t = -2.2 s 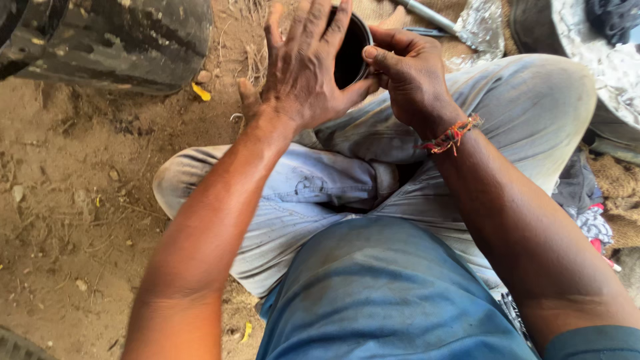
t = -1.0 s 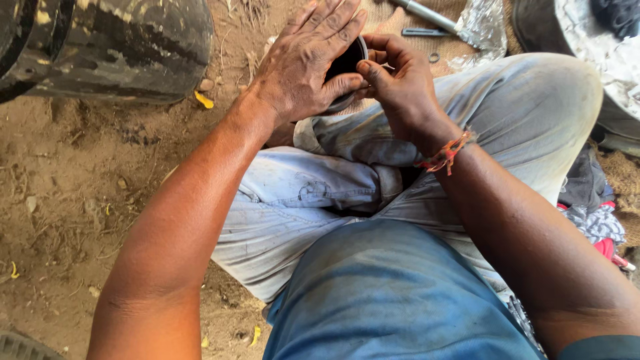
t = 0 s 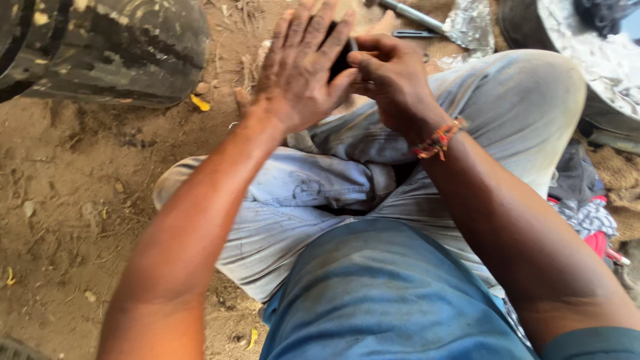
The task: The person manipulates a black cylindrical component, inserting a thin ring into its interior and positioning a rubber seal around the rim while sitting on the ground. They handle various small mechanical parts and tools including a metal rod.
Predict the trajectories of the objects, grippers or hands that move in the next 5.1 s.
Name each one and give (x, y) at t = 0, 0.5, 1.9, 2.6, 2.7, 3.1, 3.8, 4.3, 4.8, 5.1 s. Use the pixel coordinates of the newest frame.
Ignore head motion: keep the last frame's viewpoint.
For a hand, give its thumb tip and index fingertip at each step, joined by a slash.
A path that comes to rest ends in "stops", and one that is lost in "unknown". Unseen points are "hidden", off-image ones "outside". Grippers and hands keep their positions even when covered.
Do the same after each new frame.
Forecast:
black cylindrical filter housing: (338, 66) (335, 55) (308, 58) (335, 73) (323, 68) (327, 65) (322, 63) (322, 63) (332, 57) (333, 54)
thin black rubber seal ring: (330, 62) (330, 50) (308, 51) (316, 62) (317, 64) (323, 61) (316, 59) (318, 58) (326, 57) (328, 54)
left hand: (352, 74)/(348, 12) (353, 71)/(353, 8) (328, 80)/(334, 8) (354, 87)/(337, 19) (340, 100)/(341, 32) (350, 90)/(336, 17) (333, 84)/(323, 16) (336, 92)/(326, 15) (348, 87)/(325, 6) (352, 86)/(329, 1)
right hand: (355, 56)/(347, 47) (353, 56)/(351, 41) (326, 41)/(325, 30) (350, 53)/(341, 43) (349, 56)/(340, 46) (350, 59)/(346, 41) (346, 61)/(342, 33) (346, 61)/(342, 31) (352, 57)/(348, 34) (357, 35)/(356, 32)

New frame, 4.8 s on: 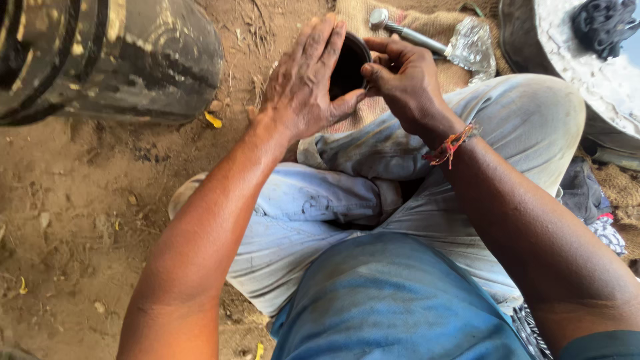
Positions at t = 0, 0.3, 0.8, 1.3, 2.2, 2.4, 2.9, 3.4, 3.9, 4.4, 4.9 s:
black cylindrical filter housing: (344, 68) (344, 65) (344, 66) (340, 62) (319, 56) (319, 49) (327, 47) (330, 58) (328, 58) (328, 61) (331, 66)
thin black rubber seal ring: (338, 68) (340, 65) (339, 66) (335, 62) (315, 50) (315, 43) (324, 45) (327, 59) (326, 58) (325, 61) (325, 64)
left hand: (359, 97)/(338, 19) (363, 96)/(342, 14) (360, 97)/(339, 18) (359, 89)/(331, 11) (342, 73)/(295, 5) (345, 64)/(295, 1) (354, 72)/outside (357, 88)/(306, 5) (357, 90)/(307, 8) (321, 50)/(307, 13) (285, 74)/(281, 55)
right hand: (364, 68)/(359, 45) (368, 47)/(367, 44) (372, 56)/(366, 46) (364, 69)/(362, 40) (376, 37)/(375, 36) (369, 120)/(375, 122) (285, 129)/(274, 114) (366, 28)/(371, 12) (358, 39)/(349, 28) (357, 42)/(350, 26) (359, 49)/(350, 27)

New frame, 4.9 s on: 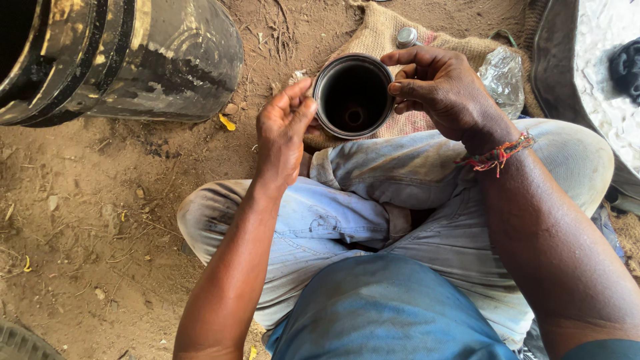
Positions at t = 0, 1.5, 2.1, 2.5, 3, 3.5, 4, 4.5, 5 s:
left hand: (313, 102)/(310, 80) (319, 79)/(322, 73) (318, 82)/(324, 54) (327, 97)/(345, 58) (327, 83)/(343, 47) (364, 124)/(355, 57) (345, 100)/(364, 56) (339, 111)/(359, 55) (340, 109)/(356, 56)
right hand: (392, 86)/(384, 62) (392, 93)/(387, 65) (392, 96)/(388, 66) (399, 95)/(379, 60) (397, 98)/(379, 62) (396, 94)/(375, 65) (401, 87)/(391, 61) (408, 93)/(403, 90) (402, 89)/(407, 93)

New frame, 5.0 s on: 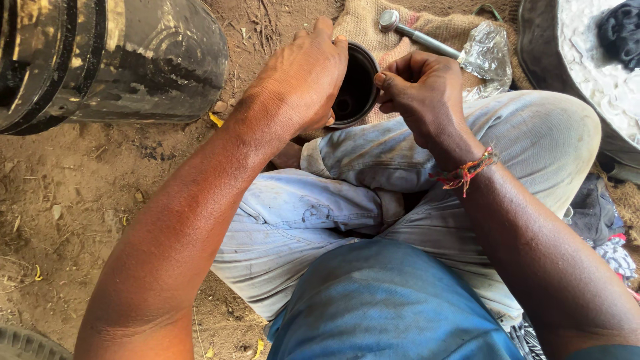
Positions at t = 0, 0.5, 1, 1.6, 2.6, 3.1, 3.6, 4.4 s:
left hand: (319, 99)/(329, 44) (319, 92)/(328, 41) (320, 92)/(332, 41) (329, 73)/(334, 34) (325, 90)/(333, 49) (340, 64)/(331, 43) (328, 69)/(334, 33) (332, 82)/(357, 42)
right hand: (378, 74)/(383, 78) (381, 79)/(390, 81) (375, 81)/(379, 90) (364, 77)/(374, 81) (360, 66)/(368, 56) (372, 62)/(382, 55) (379, 73)/(389, 53) (379, 75)/(382, 60)

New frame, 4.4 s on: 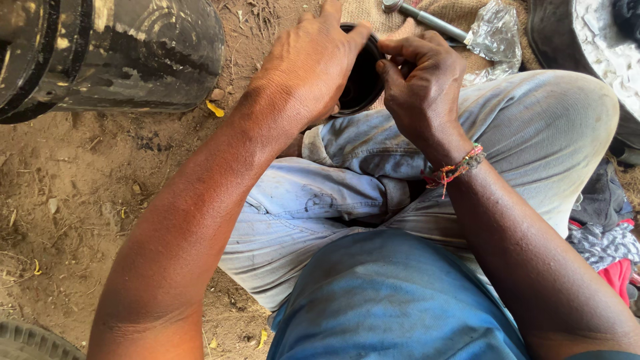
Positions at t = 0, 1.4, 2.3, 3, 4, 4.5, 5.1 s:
left hand: (332, 70)/(358, 27) (346, 62)/(377, 34) (352, 61)/(377, 31) (322, 80)/(373, 33) (338, 104)/(372, 26) (340, 104)/(370, 27) (344, 91)/(368, 29)
right hand: (381, 61)/(383, 45) (385, 64)/(389, 67) (387, 64)/(393, 68) (380, 62)/(385, 64) (380, 71)/(384, 65) (385, 56)/(388, 54) (382, 47)/(384, 48)

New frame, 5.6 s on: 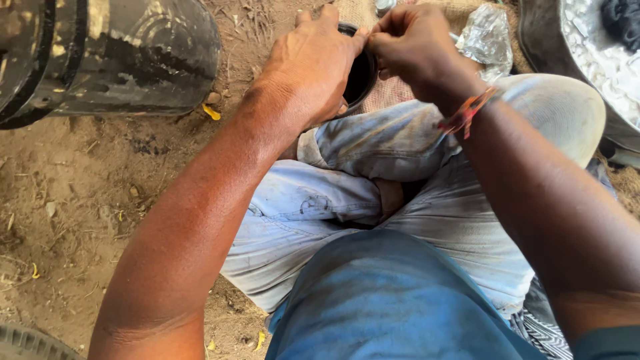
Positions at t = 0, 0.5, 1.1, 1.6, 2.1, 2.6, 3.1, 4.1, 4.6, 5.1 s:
thin black rubber seal ring: (346, 67) (342, 66) (341, 64) (341, 62) (327, 68) (333, 66) (333, 66) (317, 35) (327, 136) hidden
left hand: (333, 88)/(360, 31) (330, 87)/(354, 34) (332, 83)/(352, 32) (328, 86)/(352, 33) (280, 67)/(270, 25) (291, 77)/(289, 58) (320, 92)/(309, 78) (298, 54)/(297, 65) (313, 142)/(314, 142) (315, 147)/(302, 155)
right hand: (368, 34)/(368, 42) (368, 59)/(380, 64) (367, 67)/(378, 64) (367, 62)/(379, 66) (363, 50)/(374, 66) (385, 47)/(388, 59) (388, 57)/(385, 54) (339, 27)/(335, 22) (336, 125)/(324, 134) (326, 141)/(335, 137)

